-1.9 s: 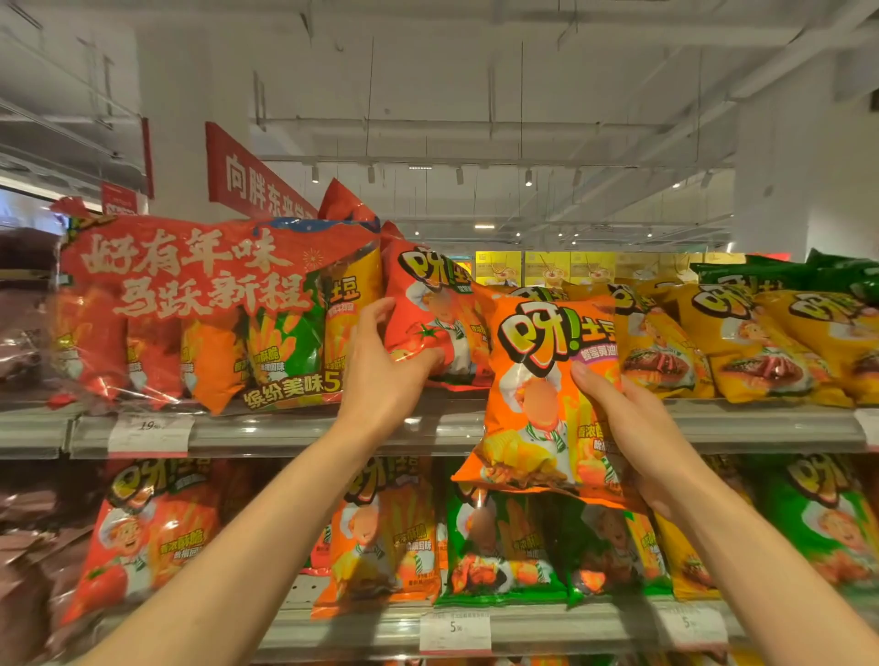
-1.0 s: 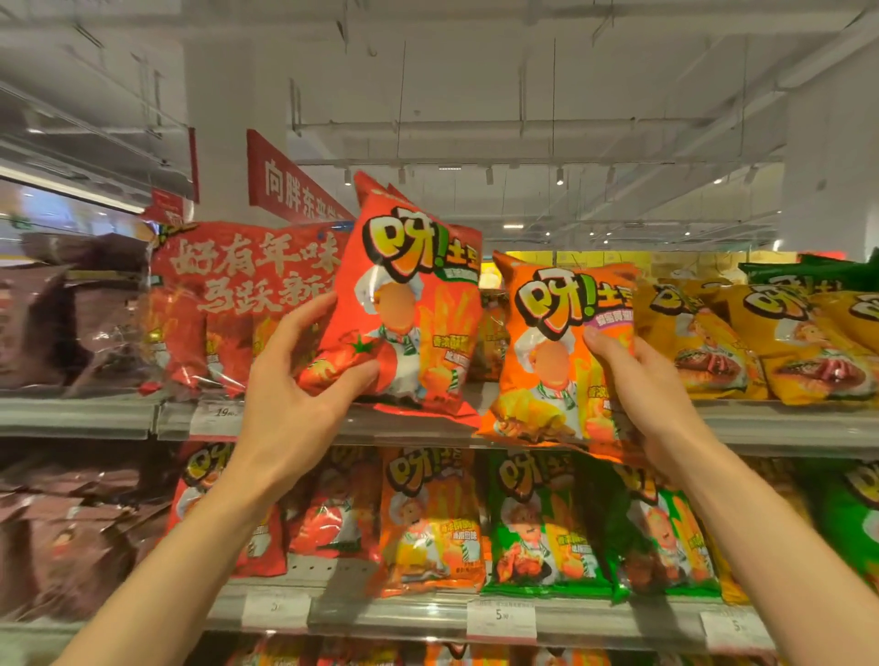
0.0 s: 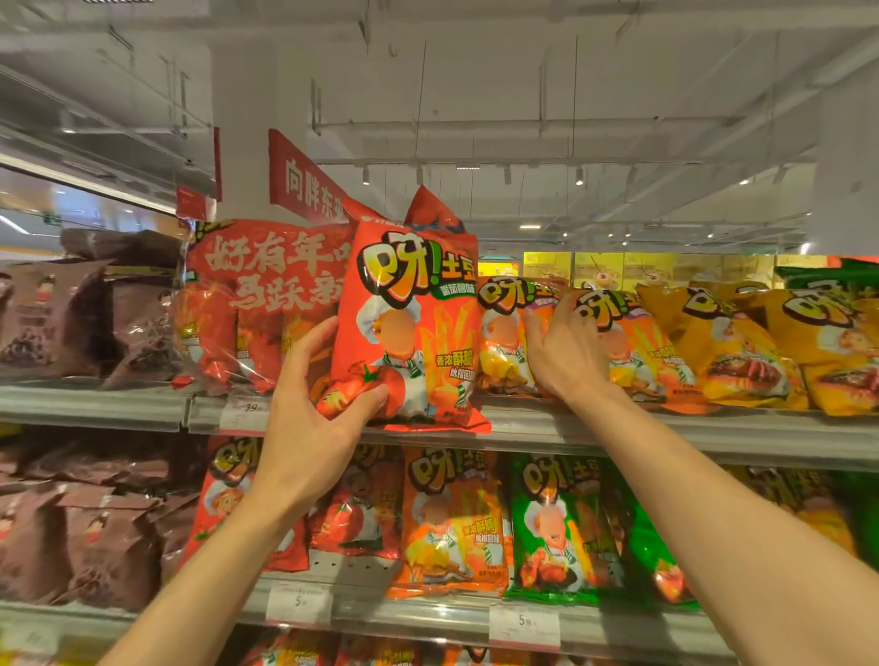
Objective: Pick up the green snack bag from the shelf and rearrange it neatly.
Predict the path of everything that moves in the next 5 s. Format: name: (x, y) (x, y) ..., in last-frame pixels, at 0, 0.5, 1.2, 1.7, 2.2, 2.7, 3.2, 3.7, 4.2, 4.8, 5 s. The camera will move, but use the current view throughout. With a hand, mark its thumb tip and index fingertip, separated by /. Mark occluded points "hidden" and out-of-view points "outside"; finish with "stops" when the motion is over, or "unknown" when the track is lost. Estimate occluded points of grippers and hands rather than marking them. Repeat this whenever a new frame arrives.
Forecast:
red snack bag: (409, 327) (410, 340) (354, 525) (339, 517) (346, 504) (355, 505) stops
left hand: (388, 389)/(346, 320) (385, 406)/(347, 335) (295, 618)/(284, 533) (297, 543)/(288, 499) (261, 539)/(259, 503) (255, 548)/(261, 506) (259, 553)/(262, 517) (316, 654)/(322, 637) (532, 635)/(505, 610) (565, 517)/(521, 506) (566, 513)/(522, 502)
right hand: (531, 308)/(577, 292) (544, 321)/(553, 315) (384, 555)/(386, 557) (352, 535)/(378, 518) (350, 527)/(396, 480) (335, 539)/(378, 488) (353, 541)/(383, 505) outside/(480, 662) (677, 658)/(668, 649) (605, 533)/(608, 506) (604, 528)/(610, 502)

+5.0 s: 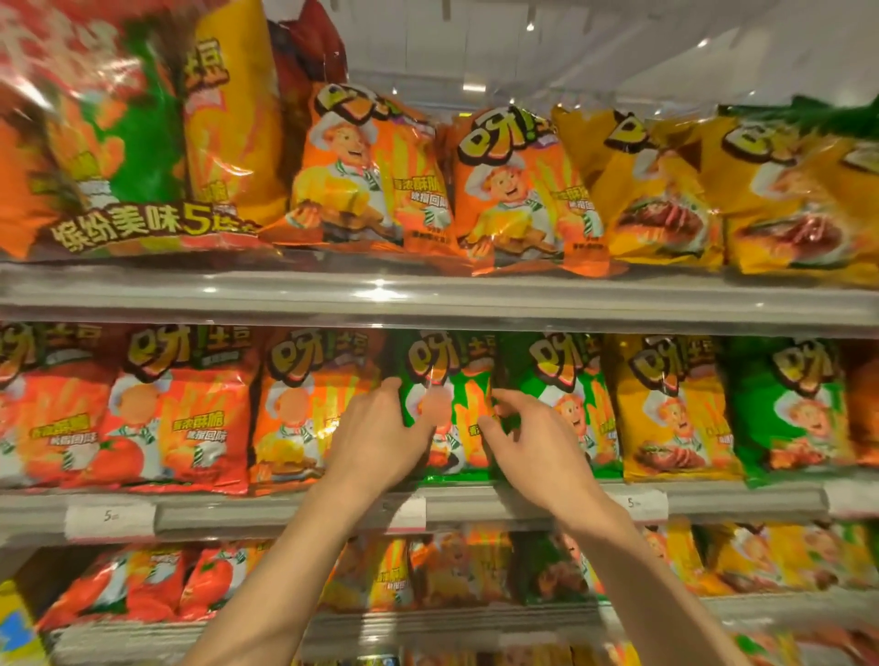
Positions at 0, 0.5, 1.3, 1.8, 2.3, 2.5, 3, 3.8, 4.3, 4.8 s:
green snack bag: (450, 405) (449, 405) (421, 426) (443, 475) (566, 481) (625, 481) (839, 491) outside outside outside
left hand: (439, 395)/(397, 385) (459, 398)/(409, 358) (390, 412)/(365, 370) (418, 465)/(396, 416) (555, 494)/(520, 431) (628, 495)/(569, 426) outside/(772, 433) outside outside outside
right hand: (480, 409)/(494, 381) (485, 404)/(496, 379) (488, 382)/(475, 389) (474, 459)/(489, 432) (617, 487)/(619, 442) (681, 490)/(671, 444) outside/(876, 468) outside outside outside

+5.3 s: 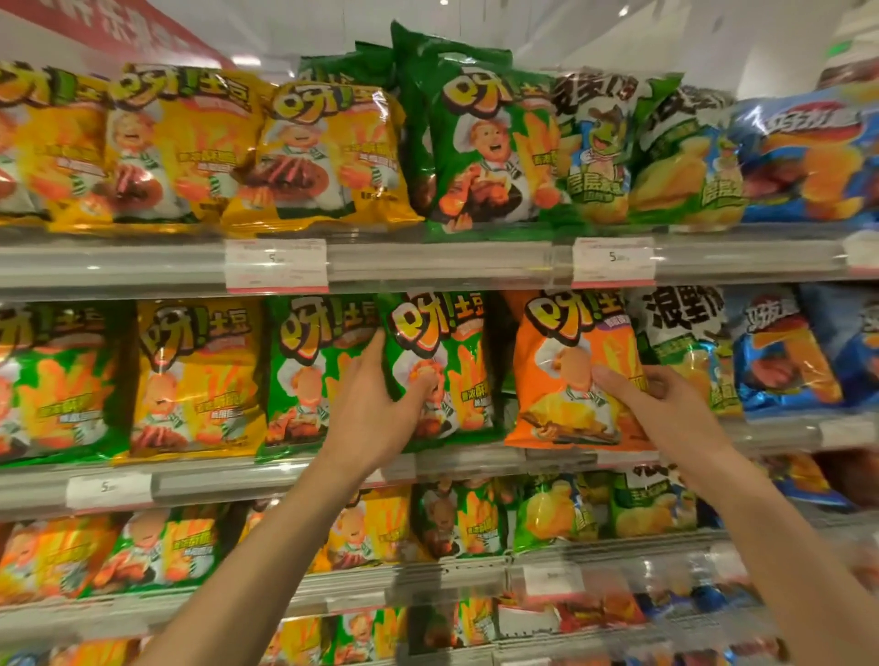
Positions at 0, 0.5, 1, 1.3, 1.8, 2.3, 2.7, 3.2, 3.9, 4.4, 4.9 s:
orange snack bag: (577, 371) (566, 378) (557, 394) (529, 420) (393, 427) (156, 437) (9, 443) outside outside outside outside
green snack bag: (52, 382) (52, 382) (52, 382) (52, 382) (52, 382) (52, 382) (52, 382) (52, 382) (41, 387) (60, 386) (8, 390)
left hand: (435, 364)/(385, 324) (449, 373)/(406, 331) (440, 395)/(404, 355) (482, 435)/(460, 393) (332, 456)/(320, 397) (59, 472)/(60, 419) outside outside outside outside outside
right hand: (604, 369)/(616, 366) (591, 389)/(604, 374) (578, 421)/(581, 401) (553, 464)/(561, 432) (418, 464)/(432, 440) (143, 469)/(229, 438) (4, 464)/(84, 433) outside outside/(123, 364) (12, 391)/(110, 368) outside/(51, 368)

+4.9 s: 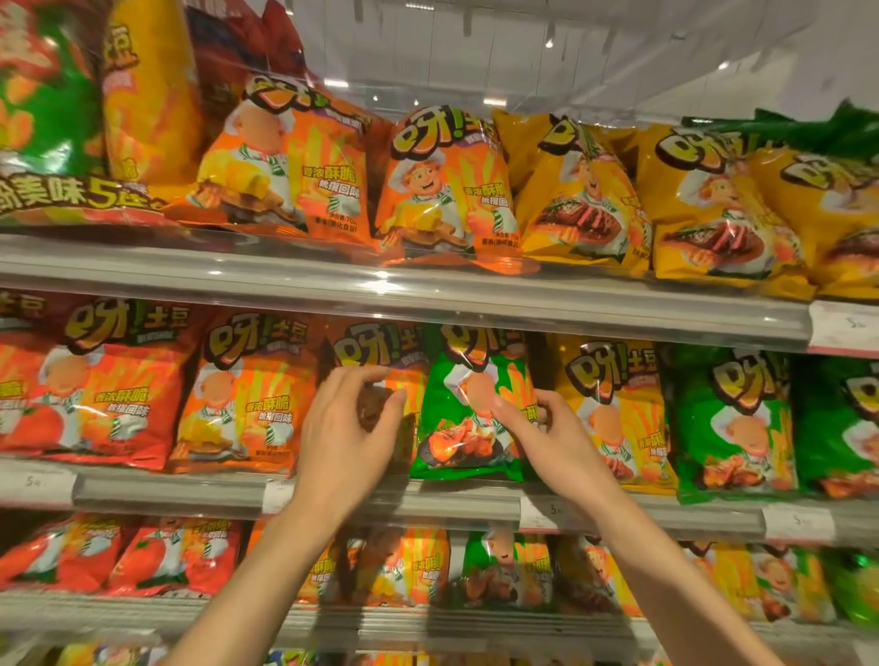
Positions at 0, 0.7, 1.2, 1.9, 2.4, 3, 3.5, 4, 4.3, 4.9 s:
green snack bag: (474, 405) (511, 460) (684, 473) (872, 259) (835, 214) (825, 213) outside outside (851, 216) (844, 211)
yellow snack bag: (828, 220) (828, 220) (828, 220) (828, 220) (868, 229) (872, 206) outside outside outside outside
left hand: (403, 393)/(391, 374) (506, 466)/(485, 406) (746, 520)/(652, 412) outside/(856, 181) outside/(781, 140) (875, 194)/(773, 149) outside/(858, 138) outside outside/(792, 215) outside
right hand: (498, 398)/(518, 389) (559, 467)/(562, 446) (767, 509)/(738, 452) outside outside outside outside outside outside outside

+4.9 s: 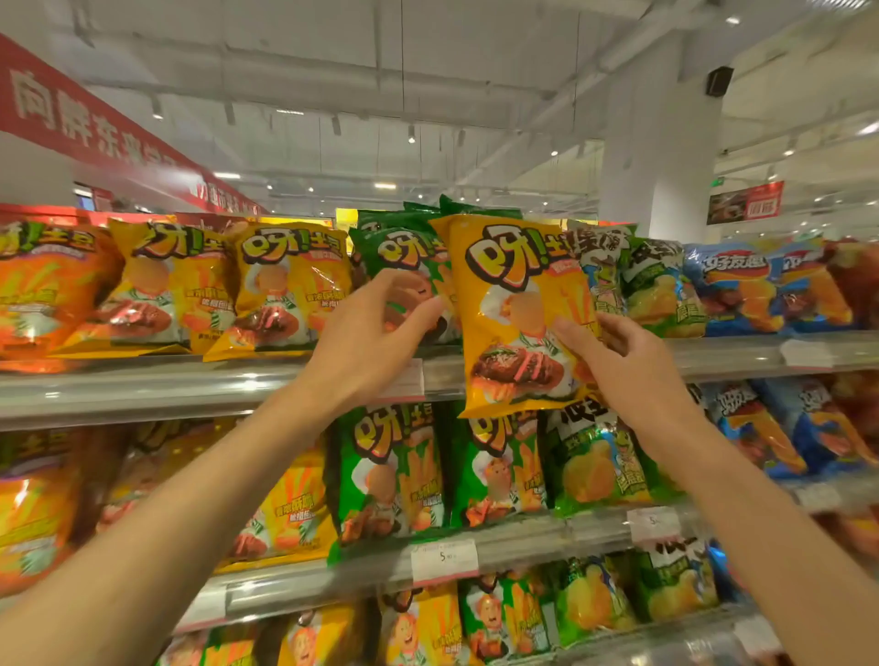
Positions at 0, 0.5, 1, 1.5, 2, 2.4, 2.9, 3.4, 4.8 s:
yellow snack bag: (525, 313) (420, 425) (182, 550) (154, 498) (123, 496) (138, 478) stops
left hand: (441, 297)/(427, 279) (356, 489)/(338, 406) (32, 638)/(62, 532) outside outside outside outside outside outside
right hand: (561, 318)/(585, 302) (441, 460)/(455, 425) (147, 592)/(226, 528) (131, 484)/(187, 475) (58, 526)/(170, 453) (87, 520)/(153, 461) (94, 534)/(160, 482) outside outside

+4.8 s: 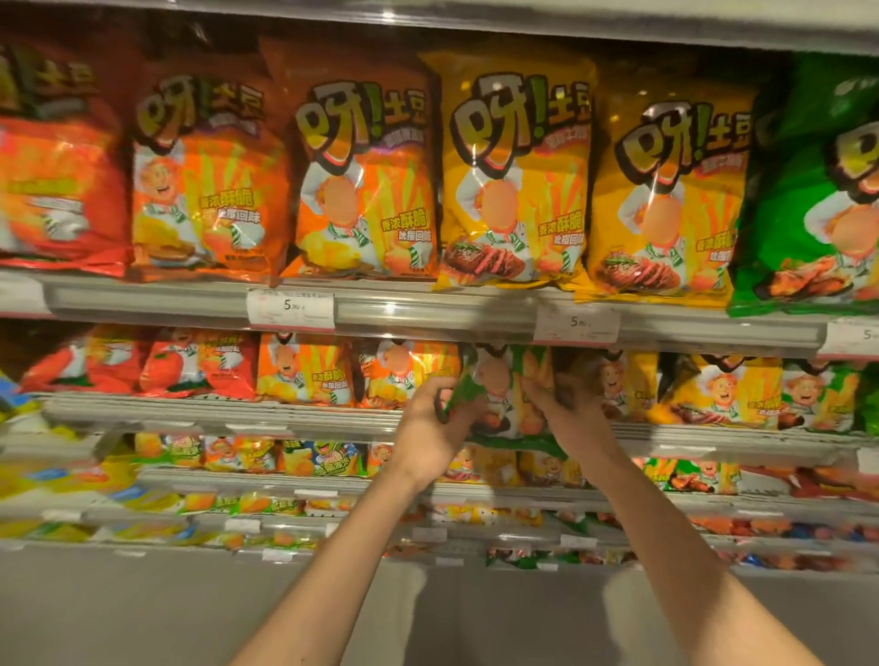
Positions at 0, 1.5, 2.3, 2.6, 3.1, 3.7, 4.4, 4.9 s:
green snack bag: (503, 398) (791, 449) (690, 428) (674, 425) (747, 415) (753, 393) stops
yellow snack bag: (721, 391) (721, 391) (700, 383) (723, 403) (837, 443) (825, 439) (822, 445) (797, 464)
left hand: (480, 402)/(471, 392) (774, 463)/(728, 425) (670, 430)/(629, 398) (649, 427)/(614, 402) (723, 410)/(698, 393) (759, 396)/(694, 365) (743, 404)/(692, 364) (826, 507)/(803, 470)
right hand: (527, 374)/(530, 379) (810, 421)/(798, 438) (763, 358)/(764, 353) (792, 390)/(786, 394) outside outside outside (864, 503)/(854, 490)

